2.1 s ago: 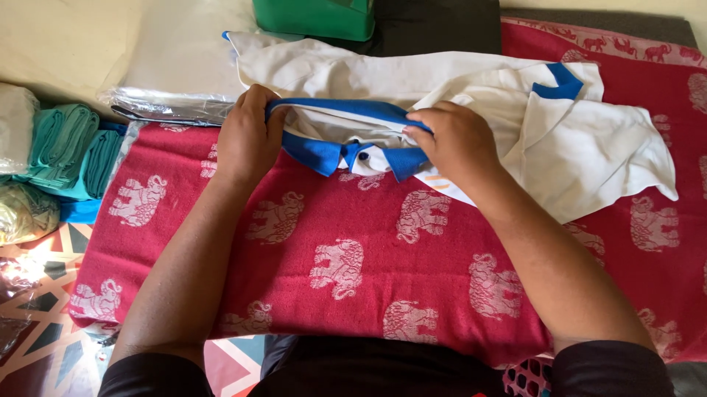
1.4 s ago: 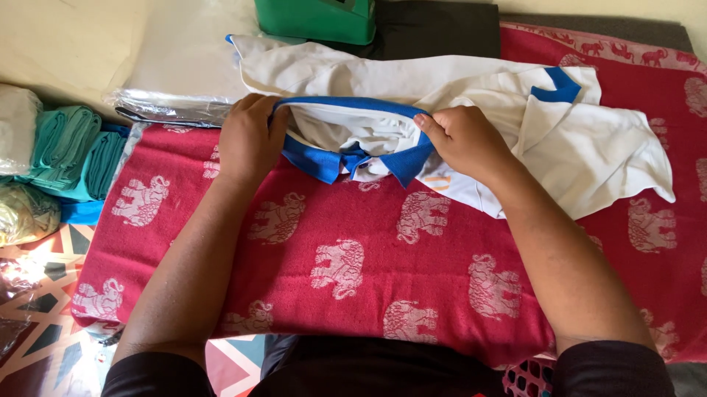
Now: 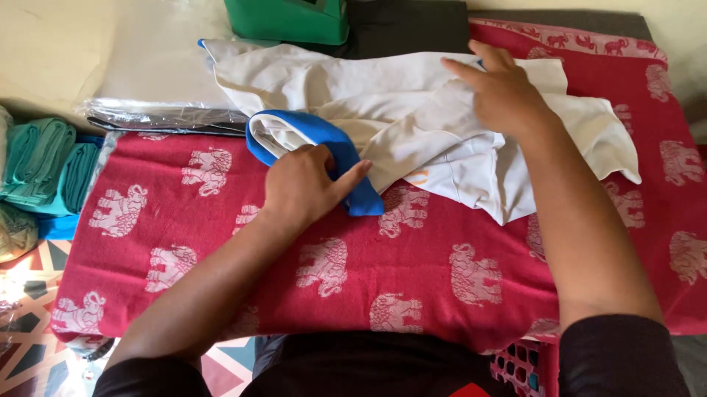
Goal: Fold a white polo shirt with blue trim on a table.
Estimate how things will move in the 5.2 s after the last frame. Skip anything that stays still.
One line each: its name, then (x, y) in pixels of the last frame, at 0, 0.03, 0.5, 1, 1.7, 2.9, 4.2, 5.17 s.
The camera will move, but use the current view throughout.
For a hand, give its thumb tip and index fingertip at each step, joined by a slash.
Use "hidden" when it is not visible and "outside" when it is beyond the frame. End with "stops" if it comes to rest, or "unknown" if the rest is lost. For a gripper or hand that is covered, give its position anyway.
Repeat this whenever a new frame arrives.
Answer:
white polo shirt with blue trim: (420, 121) (421, 121) (404, 119) (394, 173) (382, 163) (389, 153) (389, 191) (392, 169)
left hand: (363, 164)/(326, 176) (367, 165)/(330, 177) (300, 132)/(289, 149) (232, 156)/(229, 181) (238, 109)/(216, 113) (302, 238)/(278, 250) (248, 47)/(225, 73) (182, 65)/(190, 107)
right hand: (479, 90)/(447, 61) (470, 90)/(441, 64) (489, 105)/(506, 99) (515, 213)/(505, 200) (547, 78)/(566, 80) (607, 138)/(616, 148) (548, 71)/(577, 87) (568, 74)/(588, 70)

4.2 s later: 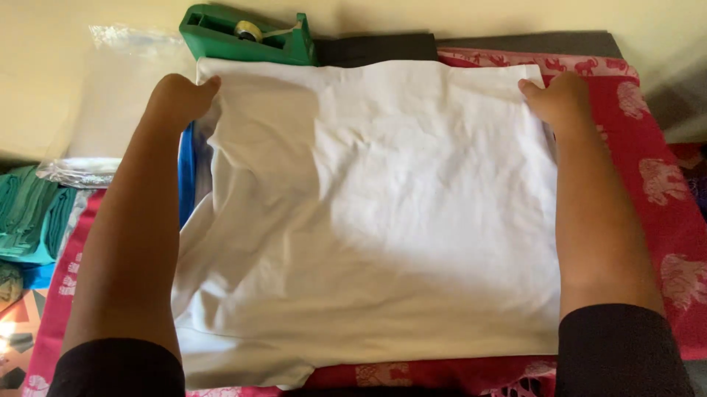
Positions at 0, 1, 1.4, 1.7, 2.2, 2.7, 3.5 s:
white polo shirt with blue trim: (370, 215) (371, 194) (374, 180) (376, 180) (364, 189) (360, 182) (353, 192)
left hand: (212, 78)/(191, 106) (142, 103)/(154, 146) (172, 107)/(157, 146) (171, 101)/(163, 127) (135, 117)/(138, 139) (125, 180)/(93, 182) (161, 312)/(152, 309)
right hand: (523, 84)/(553, 99) (543, 87)/(562, 81) (536, 136)/(553, 134) (537, 142)/(549, 144) (555, 161)/(584, 146) (574, 222)/(597, 205) (595, 269)/(610, 262)

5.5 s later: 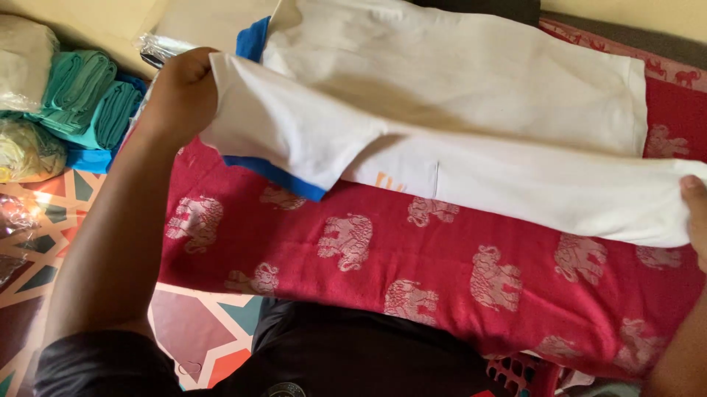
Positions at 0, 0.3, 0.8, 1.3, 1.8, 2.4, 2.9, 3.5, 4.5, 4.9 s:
white polo shirt with blue trim: (431, 121) (436, 114) (431, 116) (437, 117) (428, 128) (431, 134) (436, 131) (448, 134) (449, 118) (444, 122)
left hand: (215, 80)/(221, 89) (247, 75)/(245, 90) (219, 154)/(214, 145) (224, 152)/(234, 147) (200, 163)/(204, 169) (242, 133)/(228, 139) (260, 148)/(232, 116) (254, 41)/(246, 15) (273, 54)/(271, 60) (258, 97)/(233, 84)
right hand: (689, 178)/(682, 176) (652, 183)/(660, 182) (635, 238)/(652, 217) (637, 241)/(648, 216) (654, 247)/(667, 232) (657, 192)/(656, 199) (645, 188)/(673, 177) (602, 205)/(621, 187) unknown

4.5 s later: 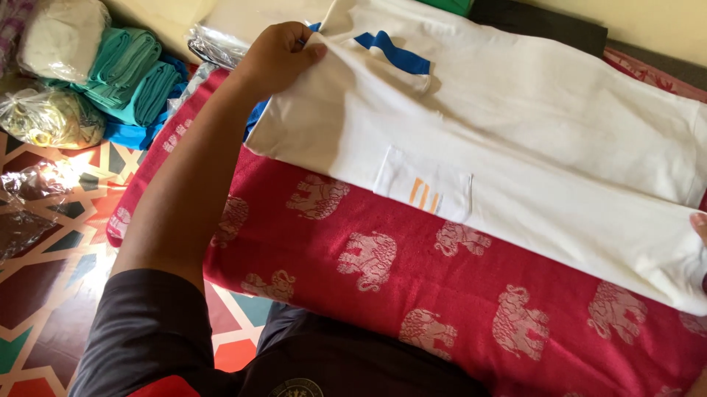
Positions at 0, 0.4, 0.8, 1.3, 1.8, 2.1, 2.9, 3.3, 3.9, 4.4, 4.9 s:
white polo shirt with blue trim: (486, 132) (480, 135) (475, 138) (469, 133) (460, 140) (464, 135) (470, 144) (470, 137) (462, 162) (465, 160) (470, 152)
left hand: (320, 50)/(317, 56) (300, 91)/(277, 75) (250, 145)/(223, 161) (246, 146)/(239, 144) (233, 148)/(227, 149) (236, 145)/(230, 146) (243, 150)/(238, 148) (226, 132)/(222, 140) (251, 150)/(236, 133) (411, 200)/(424, 156) (350, 149)/(328, 114)

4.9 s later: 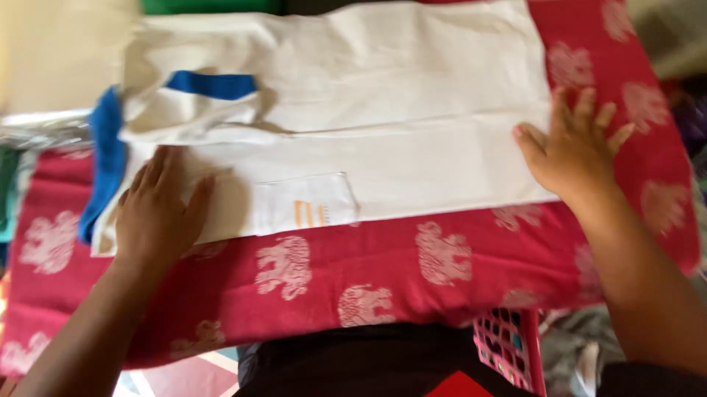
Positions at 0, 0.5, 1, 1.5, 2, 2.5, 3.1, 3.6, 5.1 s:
white polo shirt with blue trim: (337, 121) (363, 131) (335, 129) (322, 127) (327, 127) (329, 129) (320, 132) (320, 132) (347, 185)
left hand: (208, 178)/(170, 151) (171, 87)/(161, 86) (158, 44)/(156, 47) (126, 54)/(115, 59) (119, 205)/(131, 186) (196, 209)/(176, 164) (114, 228)/(78, 254) (103, 223)/(85, 224) (117, 120)/(106, 139)
right hand: (516, 126)/(556, 87) (246, 91)/(254, 74) (243, 63)/(253, 63) (222, 70)/(222, 63) (229, 196)/(221, 189) (273, 268)/(251, 205) (536, 179)/(568, 159) (556, 174)/(583, 148) (484, 82)/(496, 38)

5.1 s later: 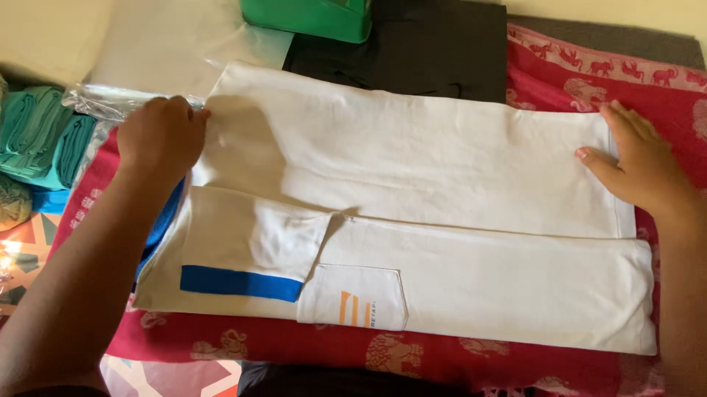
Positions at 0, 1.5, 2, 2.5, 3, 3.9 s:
white polo shirt with blue trim: (403, 215) (382, 217) (387, 228) (381, 234) (391, 242) (374, 247)
left hand: (201, 106)/(183, 121) (120, 87)/(119, 95) (184, 236)/(178, 218) (223, 156)/(191, 177) (45, 396)/(160, 347) (187, 165)/(182, 185)
right hand: (582, 150)/(604, 105) (685, 199)/(693, 194) (617, 289)/(609, 272) (608, 286)/(610, 274) (610, 295)/(617, 274) (632, 227)/(642, 220)

